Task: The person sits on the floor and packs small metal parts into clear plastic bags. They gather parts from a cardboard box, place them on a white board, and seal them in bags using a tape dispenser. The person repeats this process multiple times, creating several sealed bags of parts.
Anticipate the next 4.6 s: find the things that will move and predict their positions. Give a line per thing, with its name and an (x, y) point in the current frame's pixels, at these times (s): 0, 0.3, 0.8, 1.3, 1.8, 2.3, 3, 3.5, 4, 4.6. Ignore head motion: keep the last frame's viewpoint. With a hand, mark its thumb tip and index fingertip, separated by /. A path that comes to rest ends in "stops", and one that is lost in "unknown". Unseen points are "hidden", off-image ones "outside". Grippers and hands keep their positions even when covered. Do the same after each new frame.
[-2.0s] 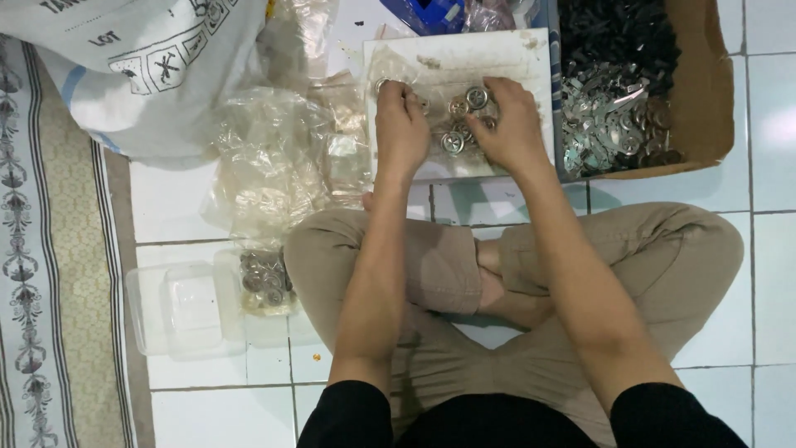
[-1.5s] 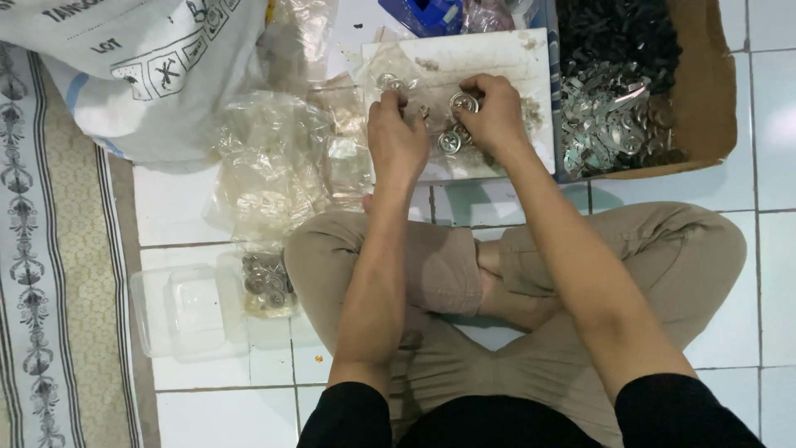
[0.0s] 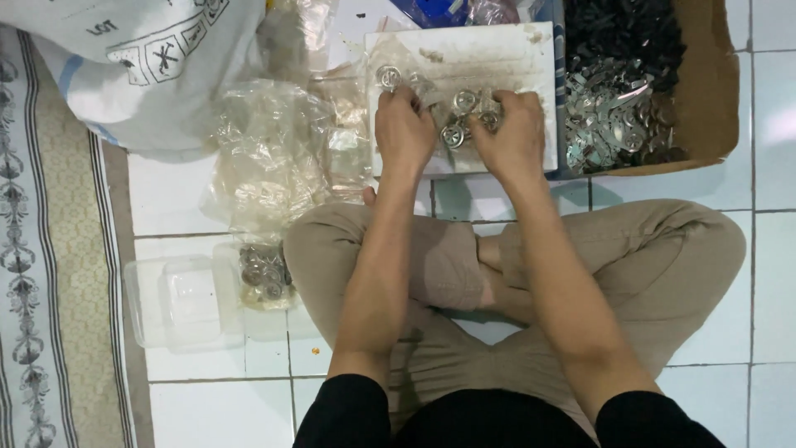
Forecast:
left hand: (418, 113)/(416, 105) (424, 122)/(418, 107) (430, 120)/(429, 108) (413, 98)/(415, 82) (418, 112)/(425, 107) (420, 113)/(426, 107) (429, 110)/(429, 102) (425, 104)/(431, 102) (427, 105)/(433, 99) (435, 103)/(437, 96)
right hand: (474, 121)/(495, 97) (448, 143)/(477, 111) (463, 125)/(465, 115) (464, 114)/(459, 99) (474, 135)/(467, 88) (475, 129)/(474, 101) (457, 130)/(463, 114) (474, 120)/(484, 82) (467, 120)/(478, 62) (448, 120)/(446, 109)

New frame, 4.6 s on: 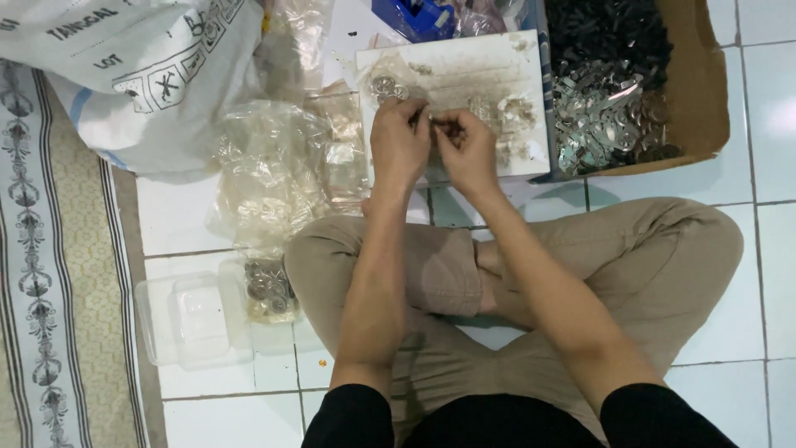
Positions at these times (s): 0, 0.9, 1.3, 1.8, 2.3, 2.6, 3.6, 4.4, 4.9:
small clear plastic bag of metal discs: (398, 92) (457, 87) (460, 97) (462, 101) (466, 89) (470, 101) (450, 102) (455, 112) (453, 108)
left hand: (424, 112)/(425, 105) (441, 105)/(442, 66) (446, 106)/(440, 61) (442, 79)/(436, 72) (467, 103)/(458, 68) (462, 96)/(457, 63) (441, 179)/(447, 158) (449, 173)/(450, 172) (446, 177)/(447, 164)
right hand: (438, 127)/(436, 117) (482, 84)/(470, 59) (482, 147)/(473, 132) (473, 149)/(471, 141) (480, 146)/(471, 137) (488, 171)/(480, 164) (483, 168)/(469, 155) (486, 166)/(479, 160) (477, 166)/(477, 153)

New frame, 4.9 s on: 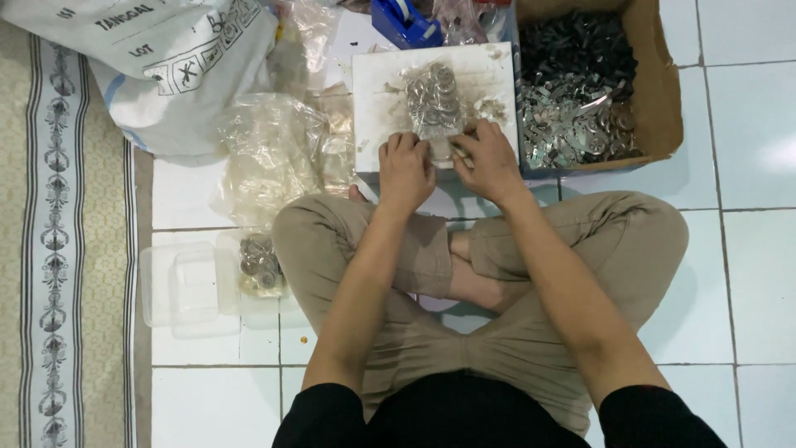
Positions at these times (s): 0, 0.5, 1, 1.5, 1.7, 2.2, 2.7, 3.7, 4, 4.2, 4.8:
strip of clear tape: hidden hidden hidden hidden hidden hidden hidden (422, 18) (437, 20) (445, 18) (437, 24)
left hand: (427, 165)/(427, 153) (425, 125)/(423, 118) (419, 108)/(414, 114) (437, 147)/(438, 115) (437, 157)/(440, 121) (467, 147)/(449, 112) (466, 152)/(451, 114) (463, 155)/(449, 109) stops
right hand: (453, 155)/(454, 144) (460, 118)/(455, 115) (449, 103)/(454, 104) (452, 104)/(454, 104) (449, 111)/(455, 106) (465, 64)/(463, 59) (416, 16)/(420, 15) (430, 25)/(428, 25) (436, 30)/(443, 12) (451, 26)/(449, 13) (432, 27)/(443, 15)

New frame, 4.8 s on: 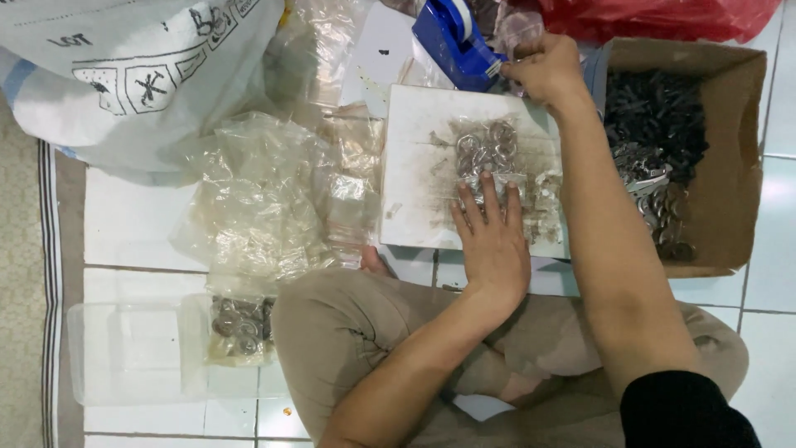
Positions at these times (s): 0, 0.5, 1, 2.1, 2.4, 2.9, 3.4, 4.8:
small clear plastic bag of metal discs: (486, 152) (489, 153) (490, 153) (492, 144) (493, 147) (497, 151) (537, 192) (526, 197)
strip of clear tape: (505, 65) (513, 65) (532, 55) (510, 153) (505, 170) hidden hidden hidden
left hand: (517, 237)/(511, 184) (518, 239)/(512, 185) (519, 240)/(513, 186) (526, 234)/(507, 182) (525, 237)/(513, 190) (505, 218)/(509, 176) (506, 187)/(504, 170) (515, 208)/(489, 165)
right hand: (500, 68)/(514, 53) (506, 75)/(517, 50) (520, 68)/(538, 46) (505, 162)/(521, 146) (508, 175)/(557, 148) (569, 194)/(577, 182) (551, 206)/(587, 157) (542, 220)/(563, 179)

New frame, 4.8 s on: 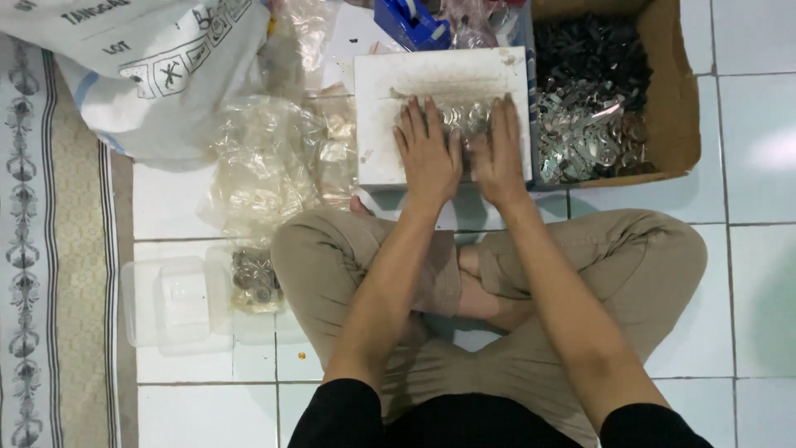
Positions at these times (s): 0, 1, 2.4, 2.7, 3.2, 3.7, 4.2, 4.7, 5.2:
small clear plastic bag of metal discs: (465, 122) (366, 141) (221, 293) hidden hidden hidden hidden hidden hidden
handful of round metal discs: hidden hidden hidden hidden hidden hidden (609, 139) (636, 111) (495, 105)
left hand: (460, 135)/(430, 101) (332, 162)/(313, 134) (247, 246)/(234, 234) (409, 191)/(401, 154) (519, 159)/(516, 143) (585, 154)/(609, 142) (609, 135)/(620, 142) (633, 118)/(631, 104) (498, 105)/(504, 104)
right hand: (477, 135)/(493, 101) (391, 113)/(386, 102) (261, 240)/(261, 232) (436, 162)/(437, 141) (539, 136)/(537, 114) (630, 137)/(635, 126) (650, 135)/(635, 140) (658, 117)/(654, 111) (504, 107)/(505, 98)

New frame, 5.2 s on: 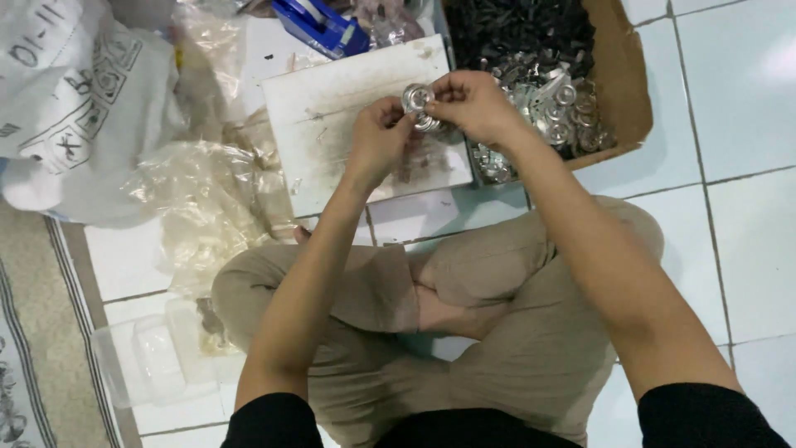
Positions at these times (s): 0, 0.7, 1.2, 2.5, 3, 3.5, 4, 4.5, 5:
handful of round metal discs: (420, 106) (368, 127) (365, 131) (365, 131) (365, 131) (367, 130) (365, 128) stops
handful of round metal discs: hidden hidden hidden (586, 113) (461, 110) (398, 123) (391, 113) stops
left hand: (414, 112)/(421, 109) (348, 137)/(331, 113) (528, 144)/(555, 129) (568, 119)/(576, 115) (456, 110)/(451, 107) (353, 147)/(352, 115) (367, 147)/(357, 123) (514, 142)/(523, 131) (543, 141)/(555, 136)
right hand: (425, 111)/(425, 100) (405, 106)/(404, 97) (587, 138)/(612, 124) (603, 120)/(591, 113) (468, 117)/(472, 115) (393, 120)/(387, 101) (396, 104)/(393, 92) (577, 141)/(603, 110) (585, 146)/(587, 137)

